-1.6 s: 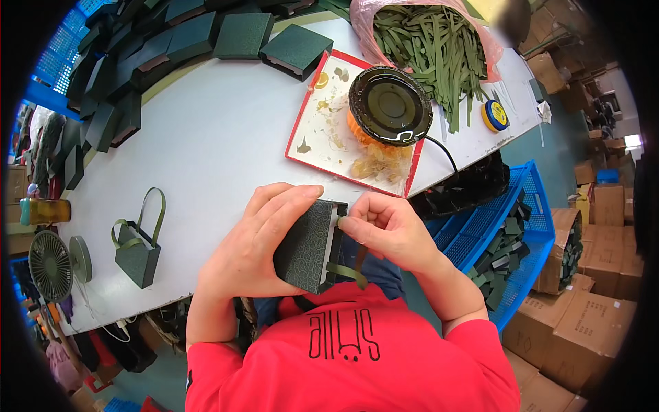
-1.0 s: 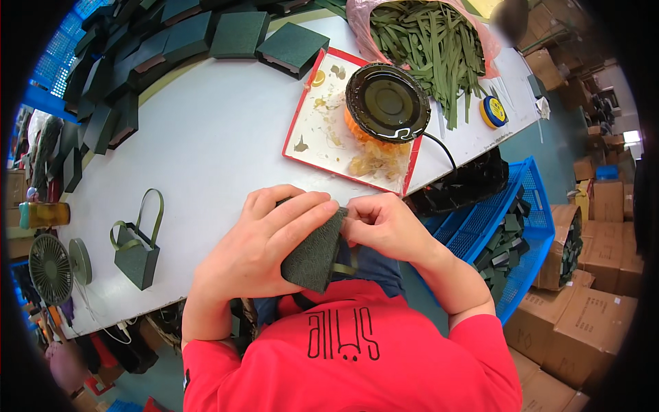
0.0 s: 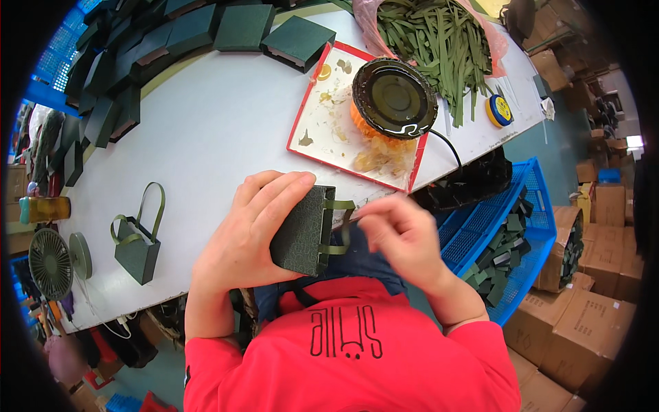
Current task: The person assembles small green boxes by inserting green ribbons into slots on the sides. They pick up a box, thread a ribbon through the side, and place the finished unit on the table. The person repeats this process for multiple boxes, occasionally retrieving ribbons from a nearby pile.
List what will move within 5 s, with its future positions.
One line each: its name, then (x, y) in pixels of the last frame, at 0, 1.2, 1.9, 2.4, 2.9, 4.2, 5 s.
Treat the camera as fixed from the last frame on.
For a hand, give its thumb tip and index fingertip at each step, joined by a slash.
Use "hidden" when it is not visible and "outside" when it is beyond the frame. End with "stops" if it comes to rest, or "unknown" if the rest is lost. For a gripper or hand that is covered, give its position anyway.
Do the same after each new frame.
small dark green box: (303, 231) (165, 185) (223, 197) (226, 198) (229, 202) (260, 225) (360, 290)
green ribbon: (346, 229) (133, 176) (210, 206) (213, 207) (217, 212) (243, 220) (338, 283)
green ribbon: hidden hidden hidden hidden (464, 136) (482, 139) (361, 226)
left hand: (303, 256)/(314, 179) (160, 191)/(151, 221) (233, 232)/(227, 172) (245, 233)/(231, 174) (245, 235)/(236, 177) (289, 282)/(244, 173) (333, 351)/(390, 239)
right hand: (364, 219)/(363, 217) (468, 102)/(473, 109) (462, 105)/(463, 113) (478, 121)/(478, 115) (461, 156)/(462, 153) (479, 166)/(474, 174) (419, 251)/(415, 247)

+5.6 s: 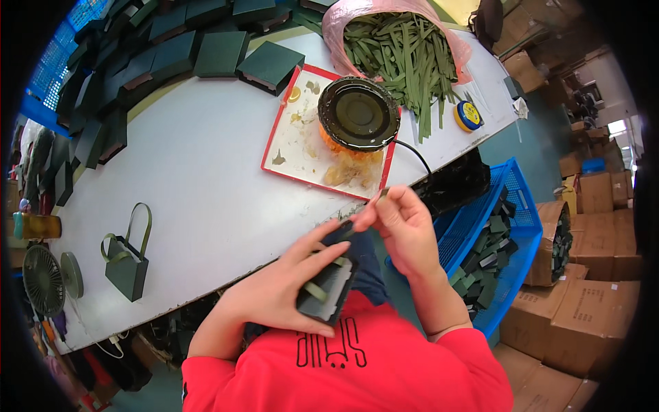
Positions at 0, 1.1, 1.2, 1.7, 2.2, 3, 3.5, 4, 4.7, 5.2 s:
small dark green box: (326, 288) (243, 223) (251, 224) (281, 237) (292, 249) (284, 230) (281, 224) (287, 230) (267, 248) (275, 245)
green ribbon: (314, 289) (239, 236) (243, 239) (272, 252) (287, 264) (281, 252) (278, 245) (279, 259) (255, 268) (265, 265)
green ribbon: (355, 214) (385, 172) (376, 191) (305, 260) (320, 274) (314, 243) (306, 238) (319, 246) (357, 220) (351, 222)
left hand: (331, 333)/(345, 245) (261, 257)/(236, 186) (274, 259)/(241, 181) (298, 277)/(284, 178) (303, 273)/(306, 199) (302, 257)/(291, 183) (298, 255)/(281, 178) (311, 259)/(275, 177) (287, 284)/(261, 206) (293, 280)/(272, 201)
right hand: (378, 202)/(372, 203) (390, 164)/(387, 172) (378, 184)/(375, 189) (309, 262)/(319, 267) (305, 262)/(319, 272) (320, 244)/(331, 239) (375, 199)/(363, 190) (324, 258)/(308, 272) (409, 189)/(390, 176) (390, 159)/(383, 161)

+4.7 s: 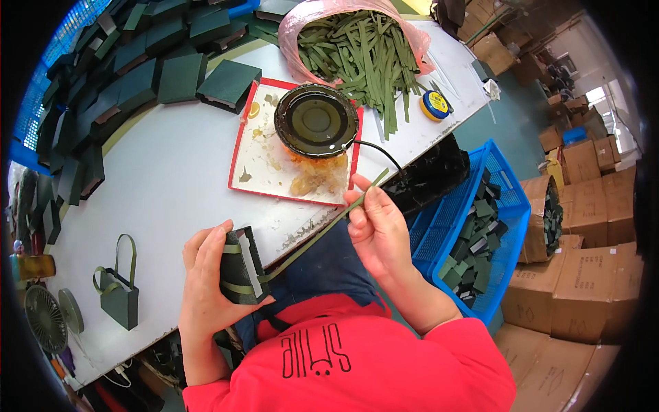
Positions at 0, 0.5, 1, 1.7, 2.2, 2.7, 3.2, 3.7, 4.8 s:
small dark green box: (242, 266) (250, 262) (256, 261) (262, 260) (267, 270) (266, 270) (259, 265) (261, 269) (256, 262)
green ribbon: (234, 286) (242, 283) (246, 282) (247, 281) (251, 291) (252, 288) (245, 287) (246, 292) (244, 286)
green ribbon: (327, 227) (322, 230) (321, 226) (325, 259) (321, 280) (305, 272) (301, 258) (303, 262) (298, 251)
left hand: (269, 298)/(229, 227) (274, 293)/(239, 220) (275, 294)/(243, 220) (283, 296)/(253, 212) (287, 302)/(261, 220) (272, 292)/(270, 230) (270, 291)/(256, 226) (274, 295)/(262, 231) (272, 290)/(250, 220)
right hand: (375, 189)/(355, 178) (352, 162)/(346, 164) (344, 153)/(343, 163) (316, 227)/(319, 228) (289, 244)/(298, 245) (291, 240)/(292, 241) (324, 214)/(329, 206) (339, 211)/(333, 198) (328, 244)/(329, 243)

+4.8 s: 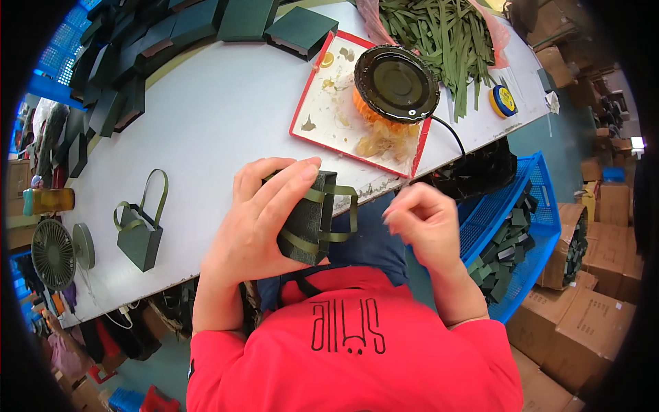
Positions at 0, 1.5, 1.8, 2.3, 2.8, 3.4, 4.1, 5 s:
small dark green box: (307, 217) (136, 240) stops
small dark green box: (302, 31) (302, 31) (307, 32) (262, 79) (226, 159) stops
green ribbon: (298, 241) (124, 227) stops
green ribbon: (353, 214) (159, 175) stops
small dark green box: (247, 19) (247, 19) (247, 19) (209, 58) (193, 88) stops
left hand: (317, 251)/(318, 169) (190, 171)/(162, 127) (302, 43)/(314, 21) (263, 94)/(262, 67) (385, 237)/(398, 206) (399, 228)/(399, 219) (420, 241)/(419, 236) (383, 275)/(380, 269)
right hand: (391, 212)/(390, 212) (408, 194)/(413, 184) (444, 178)/(433, 179) (508, 199)/(468, 245) (392, 229)/(405, 239) (417, 211)/(412, 225) (432, 230)/(413, 238) (500, 156)/(497, 146)

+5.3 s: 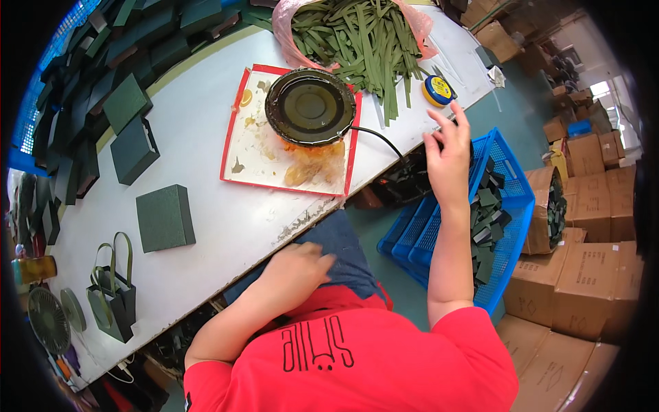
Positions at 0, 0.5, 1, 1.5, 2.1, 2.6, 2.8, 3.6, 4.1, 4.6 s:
small dark green box: (165, 218) (165, 218) (182, 233) (182, 247) (201, 236) (201, 236) (204, 236) (227, 255) (241, 260) (217, 247)
green ribbon: hidden hidden (406, 96) (354, 200) (345, 161) (343, 157) (348, 159) (277, 264) (295, 280) (270, 254)
left hand: (318, 275)/(329, 261) (178, 226)/(161, 192) (192, 272)/(161, 204) (201, 292)/(170, 216) (223, 270)/(191, 198) (225, 269)/(192, 199) (225, 267)/(192, 199) (262, 277)/(240, 199) (264, 275)/(254, 211) (253, 271)/(218, 198)
right hand: (431, 134)/(432, 113) (399, 122)/(394, 110) (412, 113)/(414, 108) (366, 208)/(354, 189) (350, 148)/(345, 154) (342, 142)/(342, 152) (347, 149)/(349, 159) (279, 269)/(292, 269) (282, 269)/(298, 277) (307, 263)/(303, 264)

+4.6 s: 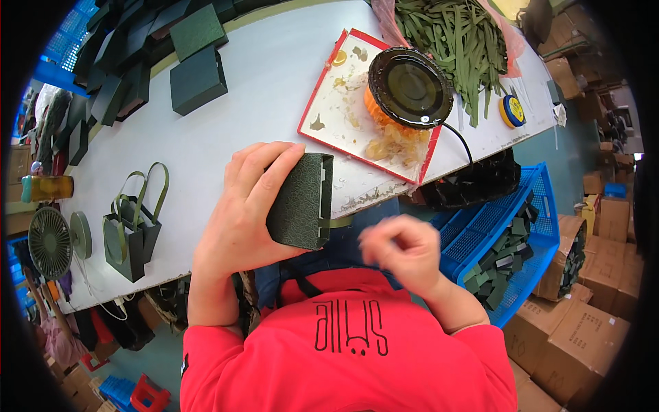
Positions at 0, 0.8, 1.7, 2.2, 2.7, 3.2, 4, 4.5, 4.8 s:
small dark green box: (302, 201) (286, 214) (307, 215) (307, 215) (324, 227) (329, 235) (329, 232) (318, 216) (313, 217)
green ribbon: (338, 222) (385, 206) (386, 201) (396, 213) (372, 255) (363, 255) (361, 248) (387, 221) (373, 220)
left hand: (308, 236)/(300, 148) (296, 253)/(283, 168) (315, 254)/(309, 170) (313, 253)/(313, 166) (326, 256)/(337, 167) (324, 255)/(347, 184) (321, 253)/(346, 184) (316, 244)/(327, 168) (312, 246)/(322, 168)
right hand: (369, 241)/(364, 240) (450, 181)/(436, 172) (429, 130)/(418, 141) (431, 154)/(420, 165) (359, 206)/(364, 218) (355, 212)/(369, 225) (351, 209)/(357, 201) (427, 164)/(403, 160) (477, 168)/(450, 180)

